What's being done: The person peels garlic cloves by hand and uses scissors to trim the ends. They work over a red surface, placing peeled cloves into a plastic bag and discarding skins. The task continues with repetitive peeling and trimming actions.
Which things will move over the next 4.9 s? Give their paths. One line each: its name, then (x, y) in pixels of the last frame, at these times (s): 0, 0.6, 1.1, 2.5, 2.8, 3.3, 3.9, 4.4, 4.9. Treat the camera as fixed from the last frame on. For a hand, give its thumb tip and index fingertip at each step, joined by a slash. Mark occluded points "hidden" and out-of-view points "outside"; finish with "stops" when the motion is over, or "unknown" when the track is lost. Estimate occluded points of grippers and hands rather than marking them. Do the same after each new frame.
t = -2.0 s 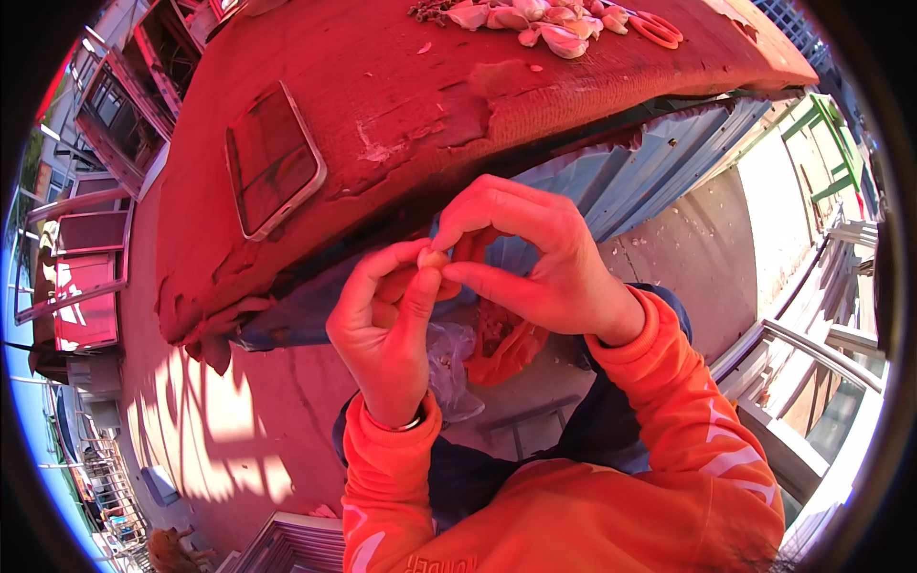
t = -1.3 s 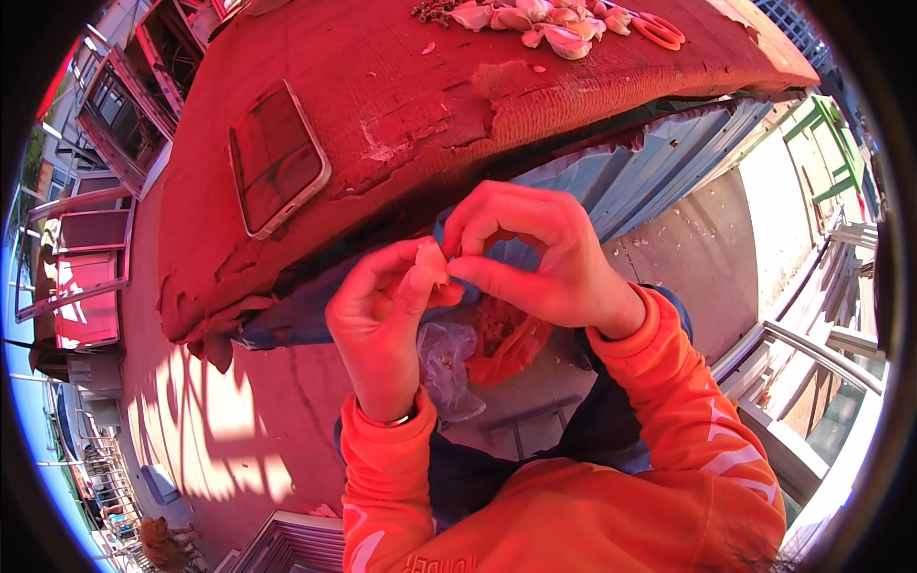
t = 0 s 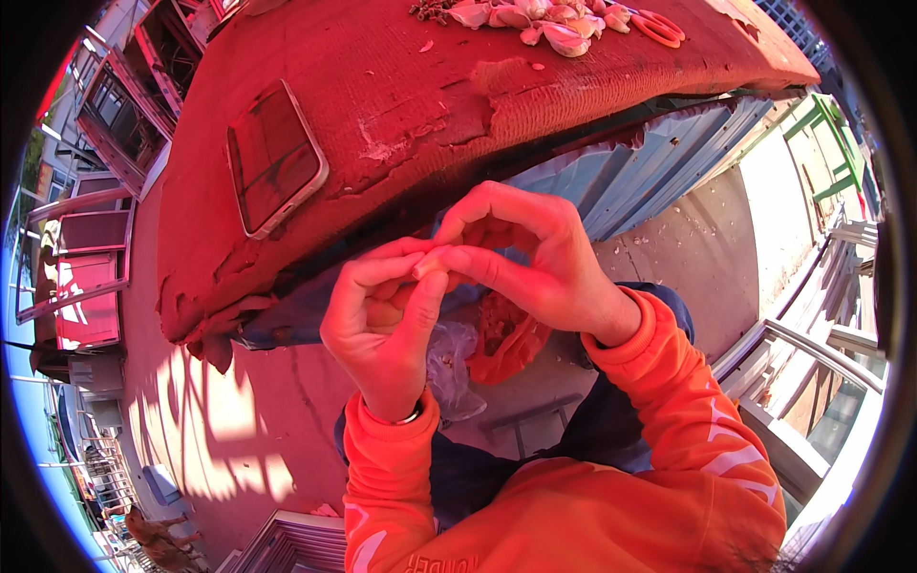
garlic clove: (431, 262) (432, 270) (439, 272) (426, 256) (429, 252) (426, 258) (428, 255) (400, 263) (429, 255)
left hand: (431, 272)/(415, 259) (445, 282)/(417, 253) (436, 278)/(423, 257) (414, 264)/(415, 228) (422, 260)/(421, 230) (411, 259)/(419, 240) (418, 261)/(416, 241) (382, 268)/(391, 242) (415, 268)/(405, 241)
right hand: (448, 257)/(450, 248) (461, 276)/(450, 259) (466, 283)/(466, 269) (457, 263)/(450, 246) (456, 263)/(452, 244) (456, 262)/(447, 243) (453, 271)/(459, 257) (479, 263)/(489, 246) (451, 274)/(459, 251)

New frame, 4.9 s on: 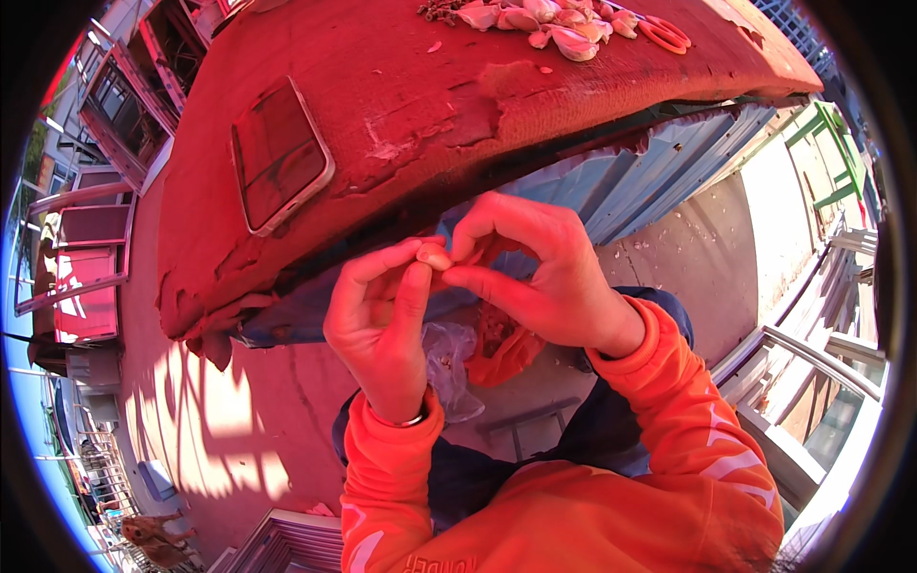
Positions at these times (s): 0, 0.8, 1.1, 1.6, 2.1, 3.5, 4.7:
garlic clove: (434, 256) (436, 273) (440, 275) (459, 300) (466, 397) (464, 393) (467, 311)
orange-handled scissors: (648, 24) (648, 24) (648, 24) (638, 14) (587, 372) (575, 399) (650, 28)
left hand: (420, 270)/(410, 242) (426, 279)/(429, 251) (440, 281)/(436, 250) (456, 311)/(453, 276) (469, 408)/(451, 378) (470, 401)/(450, 379) (470, 324)/(455, 297)
right hand: (455, 276)/(464, 253) (463, 274)/(469, 254) (655, 66)/(657, 60) (639, 22)/(669, 26) (609, 392)/(590, 352) (575, 427)/(554, 382) (488, 313)/(490, 305)

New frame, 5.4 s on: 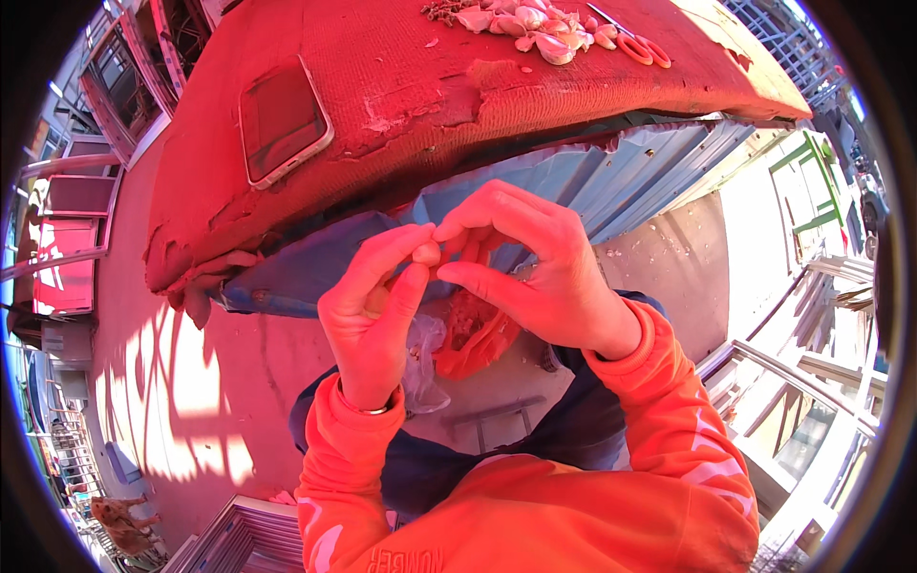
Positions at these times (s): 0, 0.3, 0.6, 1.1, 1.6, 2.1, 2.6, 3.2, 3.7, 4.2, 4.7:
garlic clove: (427, 254) (431, 251) (428, 251) (436, 250) (441, 247) (441, 247) (431, 246) (421, 249) (411, 243) (364, 248) (347, 246)
orange-handled scissors: (630, 40) (630, 40) (630, 40) (630, 40) (630, 40) (630, 40) (630, 40) (630, 40) (642, 19) (478, 245) (437, 272)
left hand: (420, 268)/(418, 229) (425, 260)/(429, 229) (412, 259)/(428, 228) (422, 253)/(442, 227) (432, 253)/(441, 227) (439, 261)/(437, 231) (424, 254)/(430, 229) (415, 257)/(420, 231) (402, 253)/(408, 228) (359, 262)/(353, 231) (348, 259)/(331, 230)
right hand: (456, 271)/(460, 244) (455, 261)/(458, 241) (450, 261)/(443, 242) (458, 263)/(452, 245) (465, 264)/(465, 249) (464, 256)/(467, 245) (473, 245)/(467, 229) (667, 46)/(674, 44) (638, 33)/(661, 48) (504, 279)/(473, 224) (461, 302)/(439, 250)

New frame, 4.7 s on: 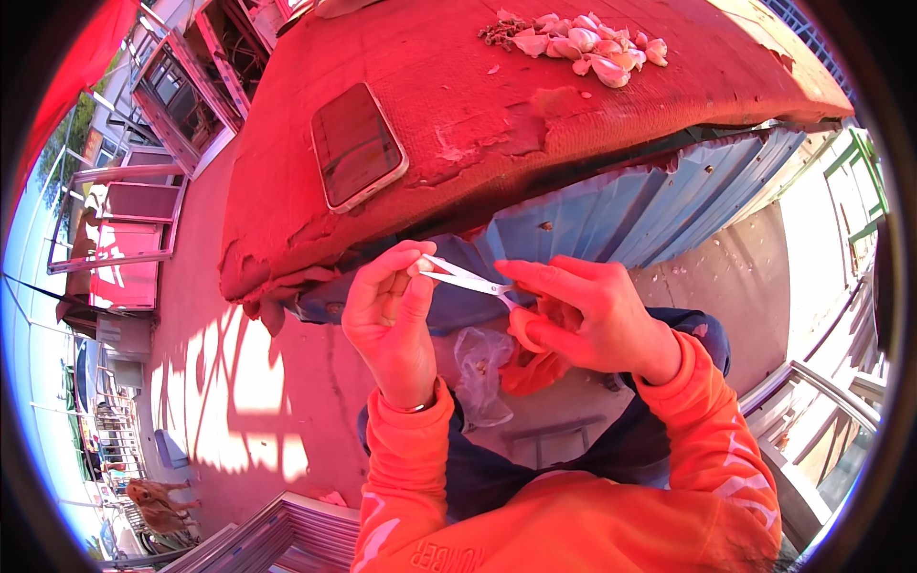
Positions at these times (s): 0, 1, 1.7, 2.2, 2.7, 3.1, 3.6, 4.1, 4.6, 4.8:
orange-handled scissors: (504, 292) (673, 37) (693, 48) stops
left hand: (420, 279)/(405, 251) (401, 272)/(406, 248) (455, 277)/(468, 255) (459, 269)/(468, 250) (476, 266)/(463, 252) (483, 273)/(466, 255) (485, 277)/(467, 257) (483, 273)/(466, 254) (486, 277)/(473, 256) (465, 277)/(462, 256)
right hand: (527, 321)/(507, 271) (676, 64)/(704, 50) (499, 314)/(487, 262) (500, 295)/(515, 278) (495, 284)/(517, 277) (503, 289)/(525, 282) (501, 288)/(525, 277) (502, 288)/(525, 280) (511, 287)/(530, 287) (500, 298)/(521, 276)

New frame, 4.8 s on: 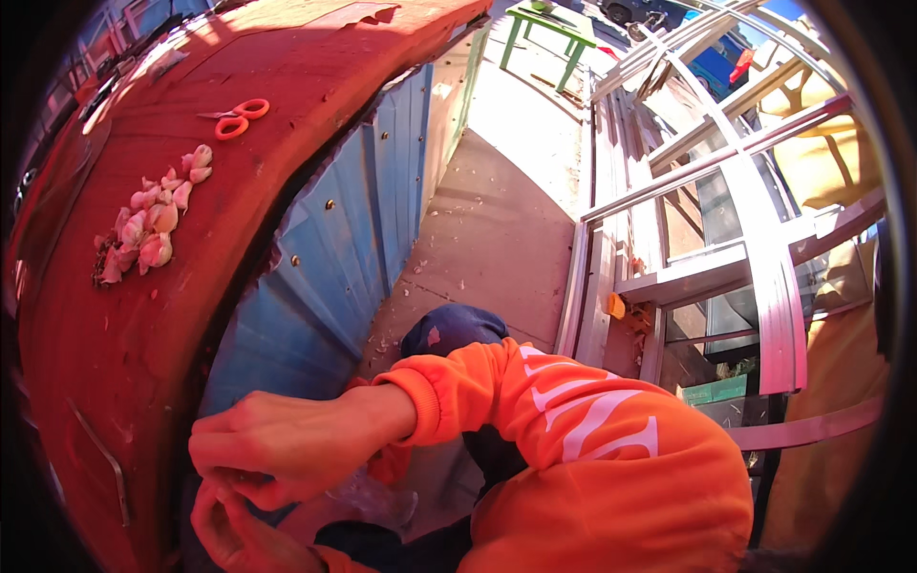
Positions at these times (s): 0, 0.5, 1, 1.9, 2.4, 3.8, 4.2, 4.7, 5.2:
garlic clove: hidden (214, 482) (211, 486) (227, 474) (229, 471) (228, 467) (228, 467) (223, 471) (218, 489)
left hand: (223, 495)/(210, 479) (214, 495)/(193, 466) (210, 482)/(191, 461) (239, 476)/(207, 470) (241, 472)/(220, 470) (232, 474)/(213, 461) (226, 474)/(211, 461) (218, 481)/(204, 464) (208, 494)/(200, 471)
right hand: (247, 498)/(240, 476) (263, 452)/(245, 457) (247, 463)/(216, 460) (246, 476)/(233, 466) (238, 461)/(229, 446) (228, 450)/(235, 457) (228, 456)/(232, 461) (204, 338)/(206, 333) (252, 122)/(262, 105)

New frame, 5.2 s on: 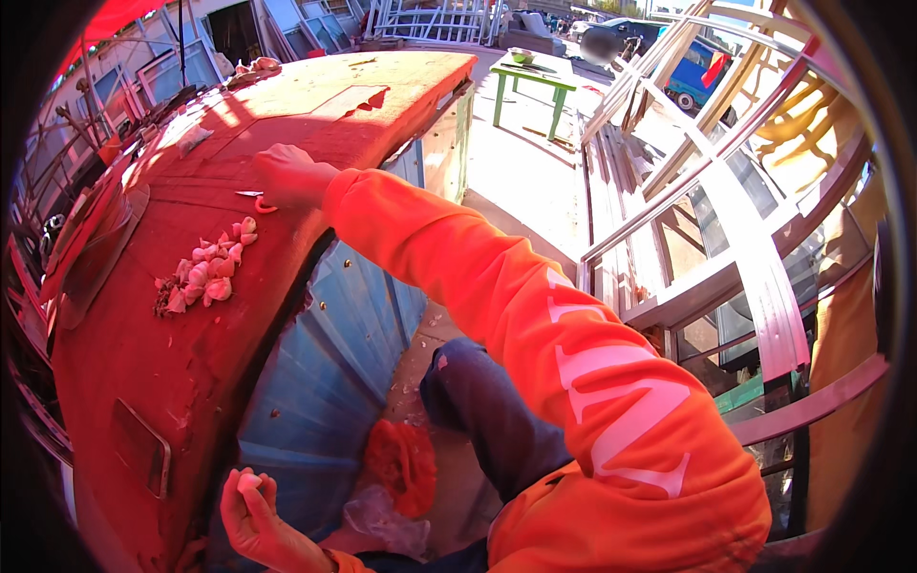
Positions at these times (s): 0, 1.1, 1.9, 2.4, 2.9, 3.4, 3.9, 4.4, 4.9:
garlic clove: (249, 483) (259, 497) (241, 509) (242, 506) (281, 485) (280, 489) (237, 506) stops
orange-handled scissors: (262, 198) (260, 372) (298, 481) (303, 479) (285, 453) (285, 436) (290, 478) stops
left hand: (241, 484)/(235, 470) (257, 505)/(238, 486) (242, 515)/(224, 506) (244, 516)/(224, 501) (289, 492)/(264, 484) (280, 500)/(262, 483) (240, 517)/(220, 504) stops
right hand: (269, 203)/(275, 189) (288, 398)/(243, 368) (327, 481)/(289, 473) (327, 481)/(292, 476) (301, 472)/(264, 444) (294, 453)/(267, 431) (317, 479)/(278, 467) (318, 480)/(281, 471) (321, 476)/(285, 472)

